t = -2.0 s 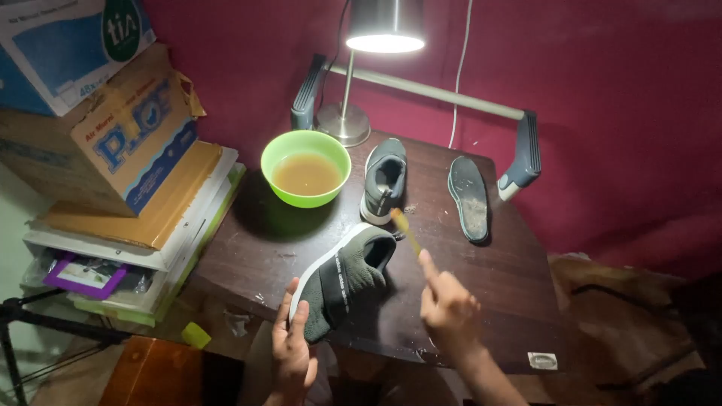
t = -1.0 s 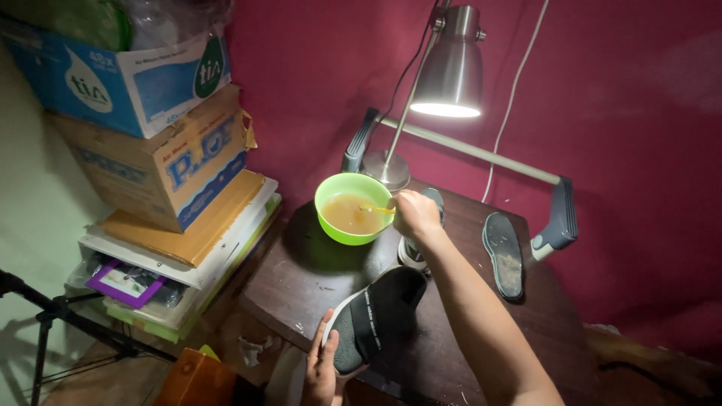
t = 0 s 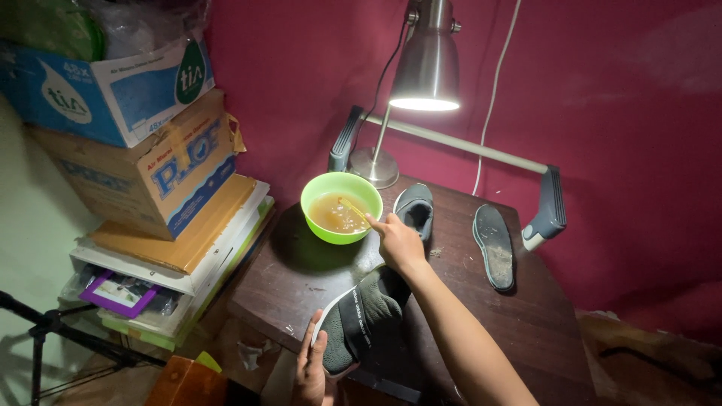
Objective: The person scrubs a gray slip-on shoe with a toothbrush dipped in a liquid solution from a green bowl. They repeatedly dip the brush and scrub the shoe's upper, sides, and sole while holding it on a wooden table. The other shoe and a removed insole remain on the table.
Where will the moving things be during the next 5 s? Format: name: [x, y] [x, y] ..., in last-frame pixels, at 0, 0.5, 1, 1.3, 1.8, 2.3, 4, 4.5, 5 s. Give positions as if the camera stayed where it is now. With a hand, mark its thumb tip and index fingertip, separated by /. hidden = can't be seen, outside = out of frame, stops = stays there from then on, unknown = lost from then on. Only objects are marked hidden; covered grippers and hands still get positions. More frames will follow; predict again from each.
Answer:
gray slip-on shoe with white sole: [361, 316] [363, 318] [362, 317] [361, 317] [363, 316] [373, 321] hidden [353, 341] [347, 339]
yellow toothbrush with orange tip: [359, 212] [358, 210] [365, 200] [361, 212] [360, 209] [401, 320] [409, 328] [420, 323] [412, 326]
left hand: [322, 331]/[320, 309] [322, 332]/[320, 310] [322, 332]/[319, 310] [323, 331]/[320, 309] [321, 332]/[318, 310] [350, 354]/[337, 331] unknown
right hand: [382, 228]/[366, 215] [383, 231]/[367, 215] [389, 235]/[376, 207] [393, 242]/[370, 216] [382, 229]/[370, 216] [444, 379]/[415, 335] [444, 389]/[427, 351] [445, 385]/[430, 357] [441, 385]/[426, 348]

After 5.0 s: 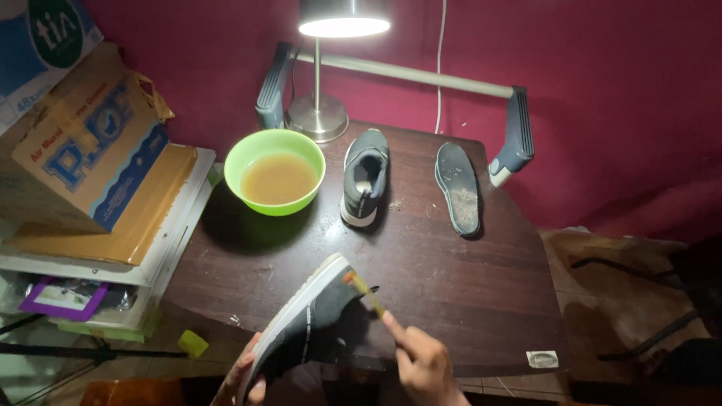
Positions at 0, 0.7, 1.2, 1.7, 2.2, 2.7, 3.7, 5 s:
gray slip-on shoe with white sole: [302, 321] [308, 320] [301, 313] [293, 310] [286, 298] [303, 304] [314, 309] [317, 307]
yellow toothbrush with orange tip: [370, 298] [354, 315] [343, 327] [332, 318] [324, 310] [326, 311] [359, 291] [370, 288]
left hand: [264, 393]/[256, 358] [265, 376]/[264, 353] [265, 365]/[254, 343] [252, 350]/[239, 319] [262, 337]/[243, 303] [290, 356]/[272, 331] [309, 364]/[289, 353] [310, 366]/[291, 353]
right hand: [406, 352]/[385, 319] [403, 351]/[380, 323] [404, 356]/[372, 329] [385, 327]/[364, 313] [382, 328]/[359, 306] [386, 339]/[361, 310] [398, 351]/[379, 308] [403, 348]/[379, 315]

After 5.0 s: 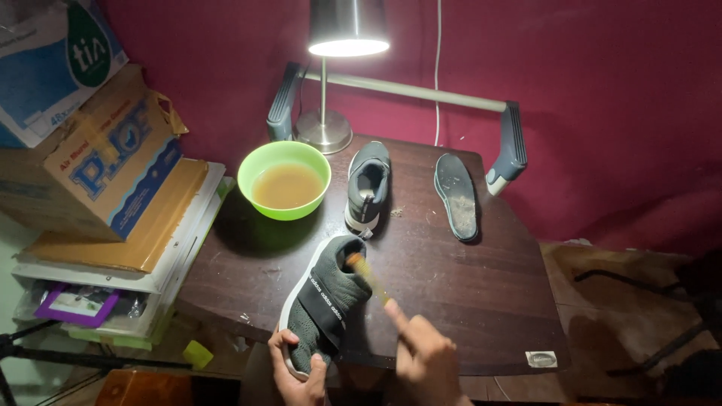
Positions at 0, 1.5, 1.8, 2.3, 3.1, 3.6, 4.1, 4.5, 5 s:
gray slip-on shoe with white sole: [324, 301] [337, 298] [335, 302] [338, 291] [351, 285] [350, 290] [352, 287] stops
yellow toothbrush with orange tip: [373, 283] [417, 240] [421, 296] [375, 291] [387, 262] [369, 290] [380, 267] [383, 295] [405, 277]
left hand: [317, 357]/[299, 344] [329, 353]/[316, 338] [299, 314]/[303, 294] [323, 281]/[325, 285] [333, 283]/[340, 280] [332, 282]/[340, 276] [333, 281]/[338, 283] stops
right hand: [405, 341]/[382, 309] [439, 296]/[434, 263] [440, 327]/[430, 310] [395, 313]/[401, 322] [398, 293]/[407, 305] [394, 299]/[402, 309] [400, 289]/[406, 299] [407, 309]/[418, 314] [419, 303]/[429, 316]

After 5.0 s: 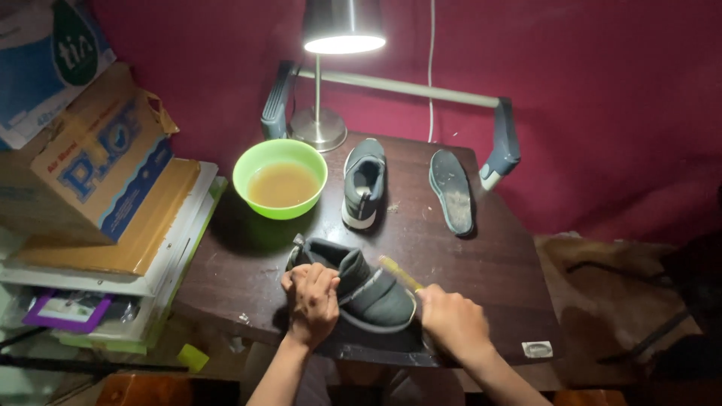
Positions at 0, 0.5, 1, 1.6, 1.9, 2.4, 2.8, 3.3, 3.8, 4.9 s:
gray slip-on shoe with white sole: [354, 285] [346, 305] [335, 317] [324, 313] [325, 313] [331, 318] [332, 320] [335, 325] [328, 319] [339, 312]
yellow toothbrush with orange tip: [404, 276] [372, 318] [366, 301] [358, 325] [357, 327] [356, 301] [353, 312] [349, 314] [399, 286] [391, 273]
left hand: [332, 285]/[338, 285] [330, 283]/[331, 290] [304, 278]/[327, 276] [306, 270]/[333, 274] [308, 271]/[333, 275] [311, 276]/[333, 277] [314, 280]/[337, 270] [316, 280]/[340, 269] [316, 276]/[327, 280] [349, 332]/[328, 284]
right hand: [419, 301]/[428, 315] [403, 324]/[411, 332] [393, 306]/[403, 317] [391, 325]/[398, 332] [396, 333]/[383, 330] [380, 316]/[393, 326] [385, 323]/[396, 323] [377, 323]/[391, 328] [419, 309]/[420, 321] [403, 313]/[414, 317]

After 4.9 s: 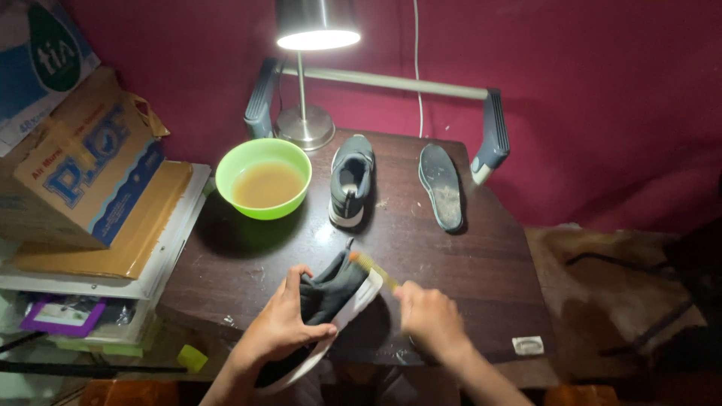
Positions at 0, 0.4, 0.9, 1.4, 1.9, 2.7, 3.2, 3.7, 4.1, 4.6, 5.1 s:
gray slip-on shoe with white sole: [322, 314] [325, 317] [324, 316] [325, 318] [324, 316] [289, 298] [290, 297] [290, 293] [289, 294] [286, 296] [285, 300]
yellow toothbrush with orange tip: [378, 272] [376, 280] [384, 284] [358, 315] [375, 298] [393, 312] [361, 314] [362, 309] [364, 308] [356, 309] [357, 307]
left hand: [333, 333]/[312, 284] [335, 336]/[315, 286] [334, 336]/[315, 288] [334, 337]/[315, 288] [333, 334]/[311, 290] [348, 323]/[332, 300] [331, 305]/[331, 313] [331, 304]/[329, 317] [331, 305]/[329, 316] [341, 309]/[338, 309] [339, 311]/[337, 312]
right hand: [390, 312]/[401, 316] [392, 309]/[399, 318] [395, 318]/[406, 324] [384, 326]/[397, 335] [407, 314]/[402, 320] [407, 352]/[402, 316] [373, 369]/[371, 328] [383, 366]/[378, 321] [380, 361]/[379, 320] [400, 370]/[381, 320] [388, 367]/[377, 320]

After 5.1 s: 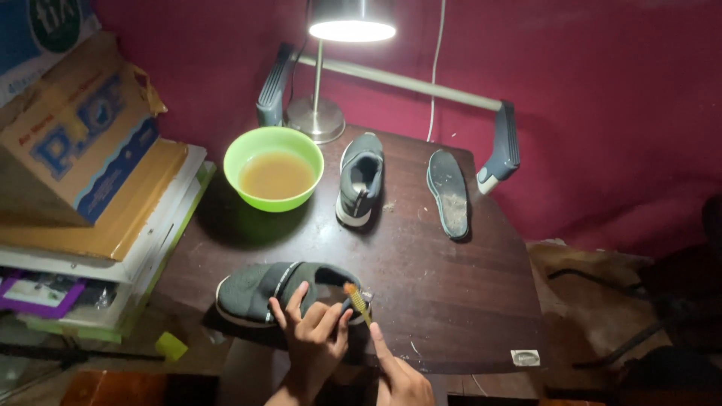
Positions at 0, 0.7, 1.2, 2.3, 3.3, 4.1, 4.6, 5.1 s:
gray slip-on shoe with white sole: [290, 293] [301, 294] [309, 292] [337, 283] [341, 283] [326, 276] [314, 275] [316, 280]
yellow toothbrush with orange tip: [361, 306] [378, 293] [374, 282] [369, 338] [373, 339] [383, 321] [387, 313] [395, 301]
left hand: [346, 309]/[342, 310] [318, 345]/[328, 336] [340, 367]/[308, 334] [363, 359]/[349, 303] [358, 353]/[348, 297] [345, 313]/[338, 304] [352, 288]/[338, 304] [321, 308]/[328, 316]
right hand: [389, 368]/[381, 320] [422, 348]/[389, 307] [425, 333]/[384, 300] [430, 357]/[378, 335] [417, 355]/[387, 342] unknown

